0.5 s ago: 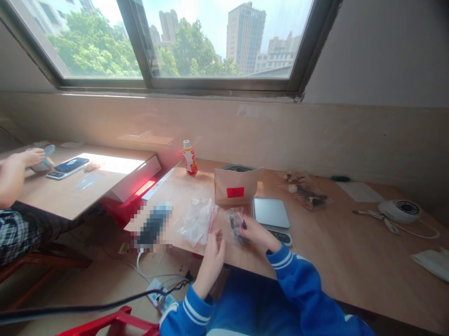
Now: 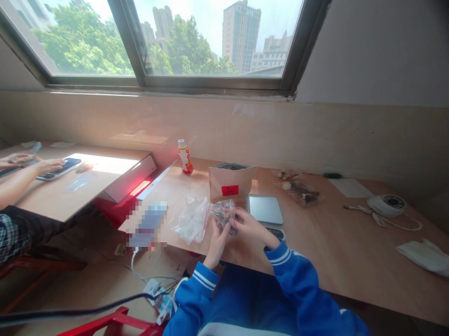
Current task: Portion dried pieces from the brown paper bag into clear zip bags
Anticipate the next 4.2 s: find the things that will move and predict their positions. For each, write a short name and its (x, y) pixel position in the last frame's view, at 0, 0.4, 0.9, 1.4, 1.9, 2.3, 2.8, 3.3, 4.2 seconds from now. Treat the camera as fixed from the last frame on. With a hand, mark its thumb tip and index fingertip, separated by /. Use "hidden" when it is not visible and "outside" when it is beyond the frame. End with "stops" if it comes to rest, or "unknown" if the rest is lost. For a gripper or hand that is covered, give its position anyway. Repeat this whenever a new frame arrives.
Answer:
clear zip bag: (224, 216) (222, 213) (223, 211) (224, 212) (225, 212) (225, 212) (226, 212) (232, 218) (229, 220)
bunch of dried pieces: hidden (228, 211) (232, 167) (229, 166) hidden hidden hidden hidden hidden
left hand: (229, 222)/(222, 210) (222, 216)/(224, 208) (219, 215)/(219, 206) (219, 215)/(221, 207) (220, 215)/(223, 208) (216, 214)/(224, 208) (227, 224)/(228, 211) (230, 228)/(232, 219) (222, 226)/(224, 219)
right hand: (229, 219)/(223, 211) (232, 209)/(229, 207) (236, 166)/(234, 167) (233, 164)/(228, 168) (232, 171)/(224, 168) (232, 196)/(227, 196) (227, 214)/(220, 203) (227, 213)/(222, 213) (232, 209)/(231, 214)

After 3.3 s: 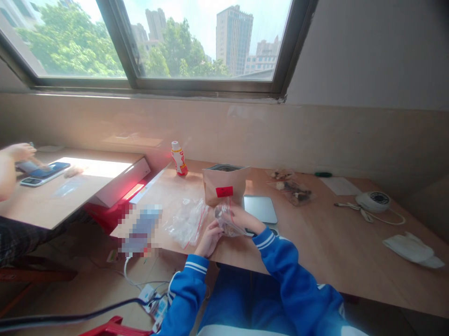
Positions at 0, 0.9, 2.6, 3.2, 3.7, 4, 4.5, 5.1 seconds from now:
clear zip bag: (227, 219) (224, 221) (225, 214) (223, 212) (224, 214) (234, 227) (240, 242) (209, 221)
left hand: (225, 230)/(227, 220) (217, 228)/(219, 220) (220, 223)/(216, 215) (217, 222)/(215, 213) (219, 222)/(216, 214) (225, 231)/(225, 223) (225, 228)/(230, 225) (197, 205)/(199, 204)

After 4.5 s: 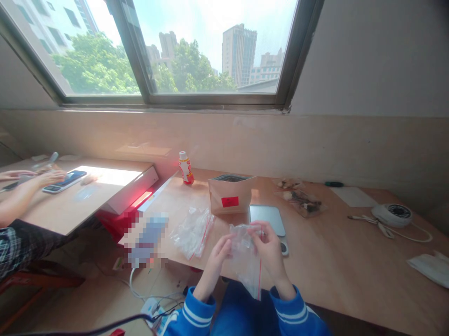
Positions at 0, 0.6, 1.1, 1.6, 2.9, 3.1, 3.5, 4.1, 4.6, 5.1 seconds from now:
clear zip bag: (246, 258) (214, 235) (208, 232) (203, 232) stops
clear zip bag: (307, 204) (307, 204) (307, 204) hidden (336, 236) (293, 245) (265, 240) (246, 240) (247, 249) (253, 239)
left hand: (231, 240)/(236, 237) (203, 215)/(205, 214) (205, 219)/(203, 207) (204, 222)/(202, 208) (237, 239)/(241, 230) (269, 259)/(265, 236) (254, 254)/(250, 245) (247, 250)/(251, 249) (242, 251)/(244, 267) (233, 239)/(241, 231)
right hand: (249, 228)/(252, 226) (232, 257)/(228, 257) (287, 239)/(280, 239) unknown

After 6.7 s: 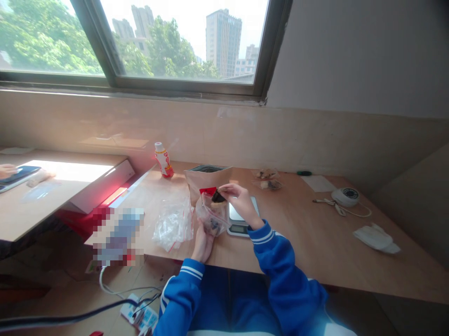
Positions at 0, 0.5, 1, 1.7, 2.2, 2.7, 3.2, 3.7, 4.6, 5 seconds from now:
bunch of dried pieces: (218, 197) (207, 171) (208, 172) hidden hidden hidden hidden hidden hidden hidden
bunch of dried pieces: hidden hidden hidden hidden hidden hidden (217, 195) (206, 170) hidden hidden
left hand: (201, 215)/(212, 209) (202, 215)/(211, 209) (204, 215)/(210, 209) (204, 221)/(207, 216) (212, 225)/(209, 214) (213, 226)/(210, 212) (212, 223)/(208, 216) (212, 223)/(208, 218) stops
right hand: (220, 191)/(219, 189) (211, 165)/(203, 165) (215, 171)/(203, 170) (207, 174)/(203, 171) (218, 208)/(213, 210) unknown

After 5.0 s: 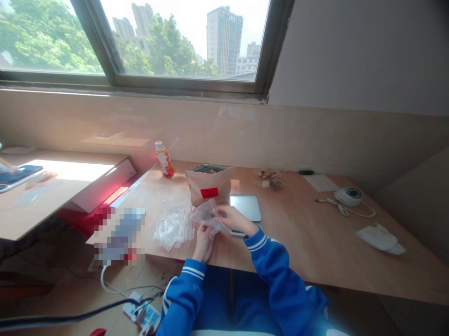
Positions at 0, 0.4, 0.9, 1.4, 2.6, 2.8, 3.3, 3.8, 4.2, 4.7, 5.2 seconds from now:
clear zip bag: (209, 217) (212, 213) (212, 210) (219, 219) (178, 220) stops
clear zip bag: (270, 181) (270, 181) (270, 181) (270, 181) (271, 180) (280, 184) (291, 232) (242, 248) (230, 246) (216, 237) (218, 232)
bunch of dried pieces: (215, 219) (219, 191) hidden hidden hidden hidden hidden hidden hidden hidden hidden
left hand: (214, 223)/(211, 220) (212, 221)/(211, 216) (211, 220)/(210, 214) (214, 229)/(216, 222) (177, 210)/(171, 195) (188, 222)/(186, 210) (185, 212)/(190, 208) (233, 247)/(233, 254) (232, 239)/(231, 252) (216, 227)/(218, 242) (221, 232)/(224, 247)
right hand: (212, 219)/(210, 216) (226, 189)/(221, 187) (216, 177)/(211, 167) (227, 208)/(228, 212) (272, 184)/(271, 184) (291, 180)/(287, 182) (307, 212)/(300, 217) (252, 213)/(246, 219) (240, 222)/(244, 220) (218, 245)/(220, 245) (232, 231)/(234, 237)

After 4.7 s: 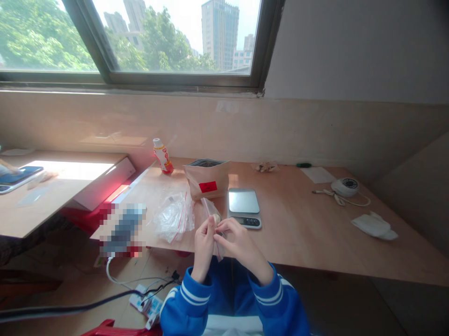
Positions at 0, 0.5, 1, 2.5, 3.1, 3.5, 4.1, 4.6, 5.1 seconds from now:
clear zip bag: (213, 225) (215, 221) (232, 224) (214, 212) (217, 211) (218, 209) (215, 210) (216, 207) (212, 208)
bunch of dried pieces: hidden hidden hidden (216, 213) (207, 160) (206, 167) stops
bunch of dried pieces: hidden hidden hidden hidden hidden hidden (225, 216) (228, 210) (227, 206)
left hand: (214, 218)/(217, 232) (219, 222)/(222, 236) (212, 220)/(220, 213) (212, 213)/(216, 206) (210, 213)/(213, 206) (213, 223)/(214, 207) (220, 223)/(213, 206) (218, 220)/(212, 208) (217, 220)/(209, 209)
right hand: (216, 235)/(218, 234) (230, 221)/(232, 227) (249, 212)/(248, 216) (218, 217)/(211, 206) (203, 164)/(199, 154) (210, 168)/(202, 158) (229, 209)/(225, 208) (221, 217)/(220, 214) (220, 213)/(221, 210)

